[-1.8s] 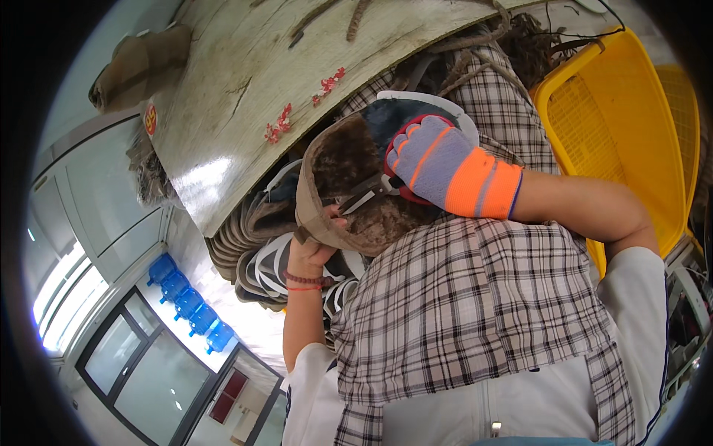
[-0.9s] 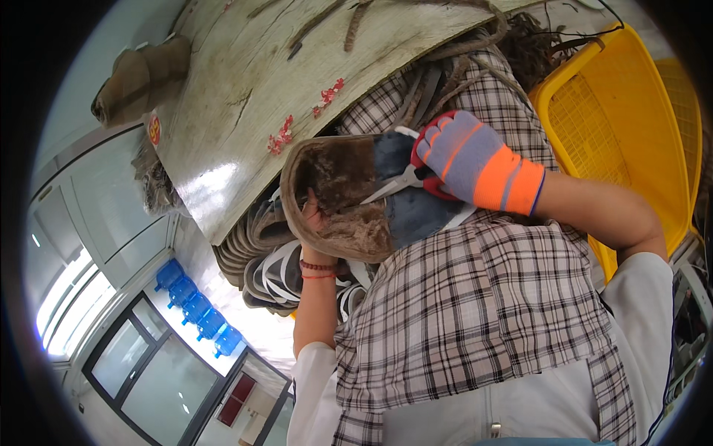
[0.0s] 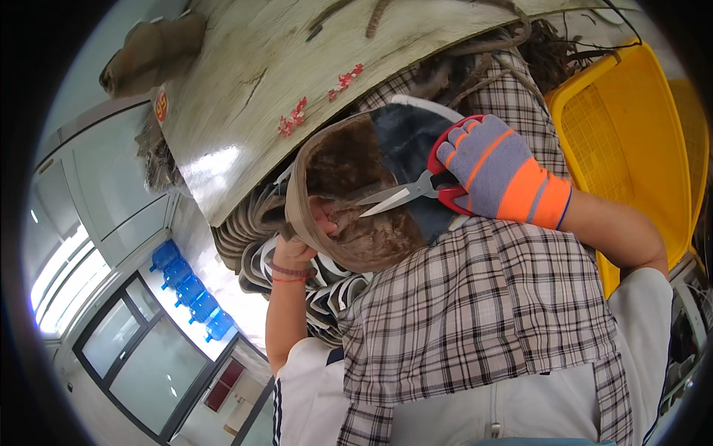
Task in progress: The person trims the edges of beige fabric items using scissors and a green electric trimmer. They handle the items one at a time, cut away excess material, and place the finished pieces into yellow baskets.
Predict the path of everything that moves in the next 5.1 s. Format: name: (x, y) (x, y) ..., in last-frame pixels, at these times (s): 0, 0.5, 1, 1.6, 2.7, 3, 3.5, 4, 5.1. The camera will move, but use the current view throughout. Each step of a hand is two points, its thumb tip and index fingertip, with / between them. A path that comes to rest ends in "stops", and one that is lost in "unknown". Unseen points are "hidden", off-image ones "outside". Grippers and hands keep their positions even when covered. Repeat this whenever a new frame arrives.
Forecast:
red-handled scissors: (423, 186) (411, 192) (434, 163) (384, 138) (388, 12) (372, 72) (372, 68) hidden outside
beige fur-lined boot upper: (368, 187) (365, 178) (365, 167) (309, 84) (302, 49) (329, 64) (318, 64) (242, 70) (236, 66)
left hand: (328, 225)/(326, 197) (319, 226)/(317, 196) (313, 222)/(309, 194) (283, 168)/(272, 141) (252, 125)/(241, 106) (275, 131)/(265, 110) (274, 143)/(263, 121) (210, 116)/(193, 92) (283, 3)/(284, 8)
right hand: (450, 192)/(449, 164) (435, 193)/(436, 165) (461, 170)/(459, 147) (425, 138)/(431, 111) (430, 16)/outside (409, 77)/(409, 48) (418, 64)/(413, 31) unknown

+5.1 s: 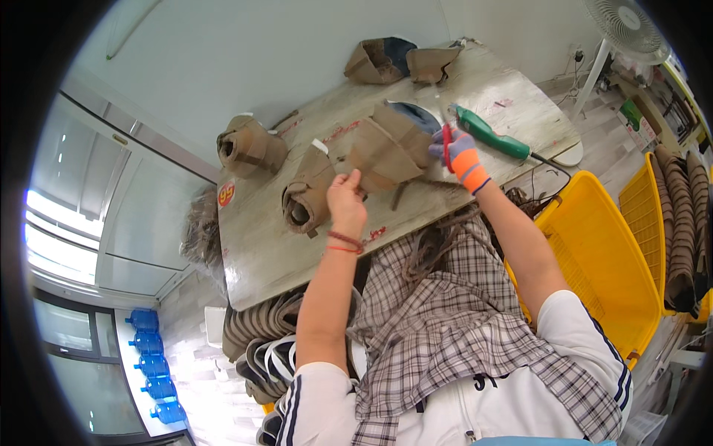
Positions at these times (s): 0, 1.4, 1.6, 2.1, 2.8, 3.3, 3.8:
red-handled scissors: (446, 132) (402, 295) (397, 297) (404, 289) (403, 297) (424, 267) (454, 242)
beige fur-lined boot upper: (384, 151) (378, 304) (379, 303) (380, 303) (381, 300) (381, 298) (259, 227)
beige fur-lined boot upper: (414, 128) hidden hidden hidden hidden (422, 157) (422, 157)
left hand: (352, 172)/(352, 176) (328, 320)/(333, 306) (329, 319)/(334, 304) (329, 319)/(335, 304) (336, 312)/(339, 305) (329, 304)/(340, 296) (285, 281)/(274, 280)
right hand: (430, 145)/(437, 136) (421, 295)/(420, 280) (413, 296)/(412, 280) (419, 294)/(421, 280) (420, 294)/(420, 282) (436, 277)/(439, 262) (458, 254)/(464, 241)

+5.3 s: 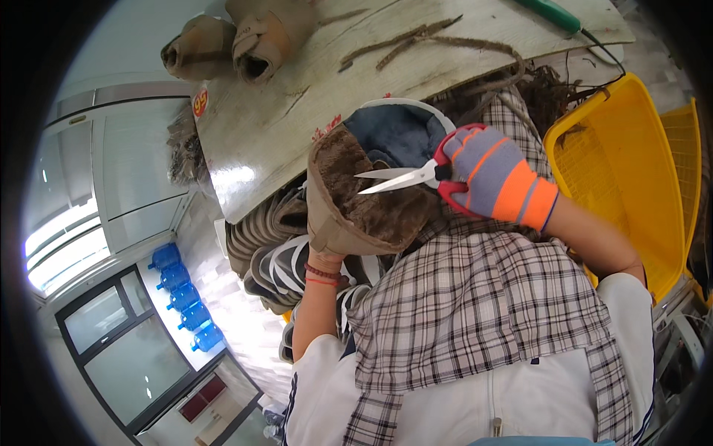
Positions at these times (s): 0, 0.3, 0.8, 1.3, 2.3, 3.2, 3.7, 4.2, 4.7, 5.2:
red-handled scissors: (429, 173) (417, 182) (397, 194) (431, 171) hidden (449, 181) (461, 164) (420, 184) (418, 187) (433, 163)
beige fur-lined boot upper: (373, 178) (377, 196) (376, 197) (378, 187) (353, 65) (336, 66) stops
beige fur-lined boot upper: hidden hidden hidden hidden outside (405, 146) (402, 186) stops
left hand: (318, 214)/(329, 199) (315, 226)/(327, 211) (318, 225)/(333, 212) (339, 223)/(338, 201) (309, 103)/(323, 63) (364, 193)/(382, 180) (354, 217)/(362, 203) (358, 217)/(363, 202) (351, 208)/(363, 201) (349, 206)/(360, 198)
right hand: (450, 184)/(451, 156) (447, 178)/(441, 158) (423, 180)/(419, 173) (455, 177)/(450, 156) unknown

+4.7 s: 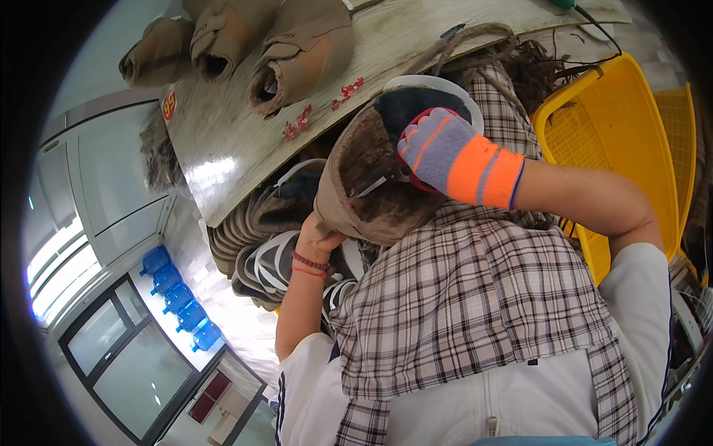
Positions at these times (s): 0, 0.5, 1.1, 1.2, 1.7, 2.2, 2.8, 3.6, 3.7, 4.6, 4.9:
red-handled scissors: (399, 173) (414, 147) (420, 131) (417, 133) (390, 139) (459, 113) (467, 117) outside outside (394, 144) (418, 155)
beige fur-lined boot upper: (382, 169) (381, 168) (369, 170) (368, 173) (382, 173) (277, 236) (292, 23) outside outside (302, 24) (302, 24)
left hand: (330, 200)/(343, 191) (329, 198)/(340, 189) (317, 171)/(324, 155) (317, 172)/(322, 155) (329, 168)/(332, 148) (263, 261)/(239, 237) (251, 48)/(278, 11) (297, 3)/outside outside (322, 194)/(342, 177) (332, 213)/(344, 196)
right hand: (423, 161)/(421, 151) (441, 148)/(439, 130) (448, 133)/(444, 111) (440, 134)/(438, 110) (411, 139)/(409, 119) (472, 124)/(478, 102) (479, 128)/(489, 113) outside outside (412, 183)/(407, 158) (442, 165)/(438, 141)

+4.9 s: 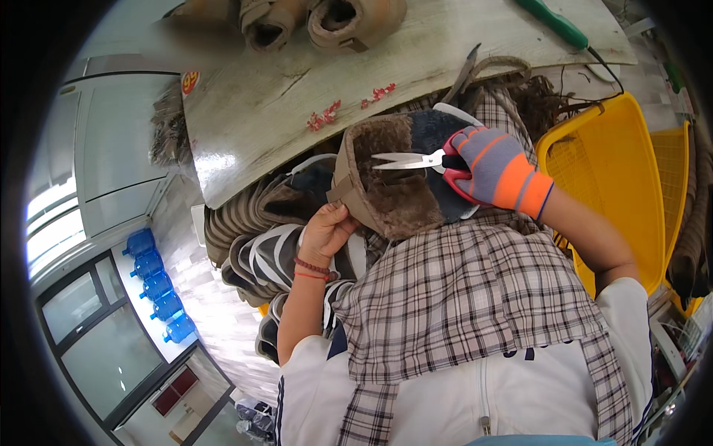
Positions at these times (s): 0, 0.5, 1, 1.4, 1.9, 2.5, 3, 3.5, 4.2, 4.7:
red-handled scissors: (436, 161) (427, 155) (425, 155) (442, 146) (447, 166) (475, 149) (469, 159) (499, 61) outside outside
beige fur-lined boot upper: (356, 20) (356, 20) (356, 20) (356, 20) (356, 20) (356, 20) (356, 20) (356, 20) (356, 20) (352, 3)
beige fur-lined boot upper: (401, 175) (400, 175) (399, 174) (401, 176) (401, 175) (401, 173) (401, 170) (398, 168) (222, 169) (251, 77)
left hand: (342, 206)/(355, 193) (341, 210)/(353, 189) (340, 209)/(353, 190) (341, 208)/(353, 190) (339, 203)/(352, 179) (335, 196)/(351, 179) (338, 210)/(344, 183) (329, 199)/(337, 180) (258, 260)/(247, 235) (249, 143)/(244, 120)
right hand: (456, 173)/(455, 151) (455, 184)/(456, 165) (440, 180)/(444, 162) (452, 177)/(453, 157) (462, 192)/(455, 176) (461, 187)/(465, 170) (462, 201)/(467, 182) (500, 94)/(508, 81) outside/(429, 1) (391, 1)/(389, 9)

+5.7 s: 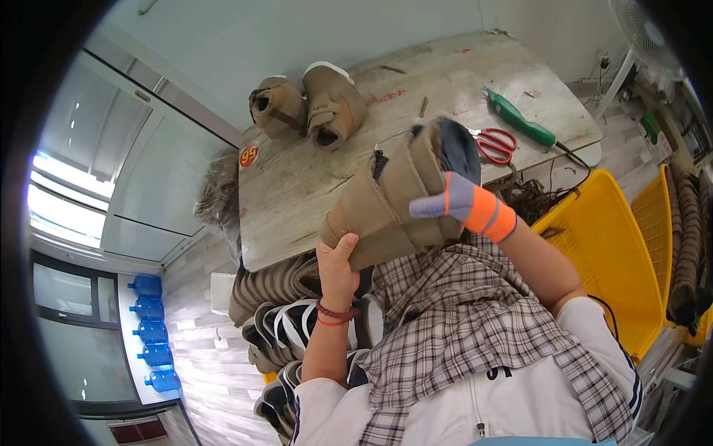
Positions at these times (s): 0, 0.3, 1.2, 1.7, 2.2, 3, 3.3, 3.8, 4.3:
beige fur-lined boot upper: hidden hidden hidden hidden (348, 110) (326, 132) (327, 179) (363, 200) (346, 217)
beige fur-lined boot upper: (333, 107) (333, 107) (327, 107) (324, 132) (437, 163) (439, 136) (390, 158) (414, 187) (382, 185)
beige fur-lined boot upper: (437, 173) (448, 176) (491, 139) (515, 119) (516, 140) (545, 142) (512, 148) (496, 150) (442, 103)
beige fur-lined boot upper: (407, 201) (414, 202) (458, 145) (483, 111) hidden hidden (463, 146) (450, 165) (400, 145)
beige fur-lined boot upper: (368, 217) (377, 223) (464, 162) (424, 126) hidden hidden (436, 154) (437, 176) (399, 168)
left hand: (348, 234)/(350, 211) (348, 235)/(358, 217) (336, 150)/(328, 140) (295, 169)/(291, 148) (427, 198)/(401, 170) (276, 169)/(291, 152) (302, 207)/(313, 194) (340, 202)/(353, 187) (369, 264)/(362, 215)
right hand: (412, 198)/(398, 185) (427, 225)/(408, 200) (495, 195)/(498, 152) (443, 147)/(448, 122) (486, 176)/(477, 151) (502, 152)/(501, 135) (440, 163)/(444, 142) (447, 187)/(433, 159) (423, 202)/(397, 167)

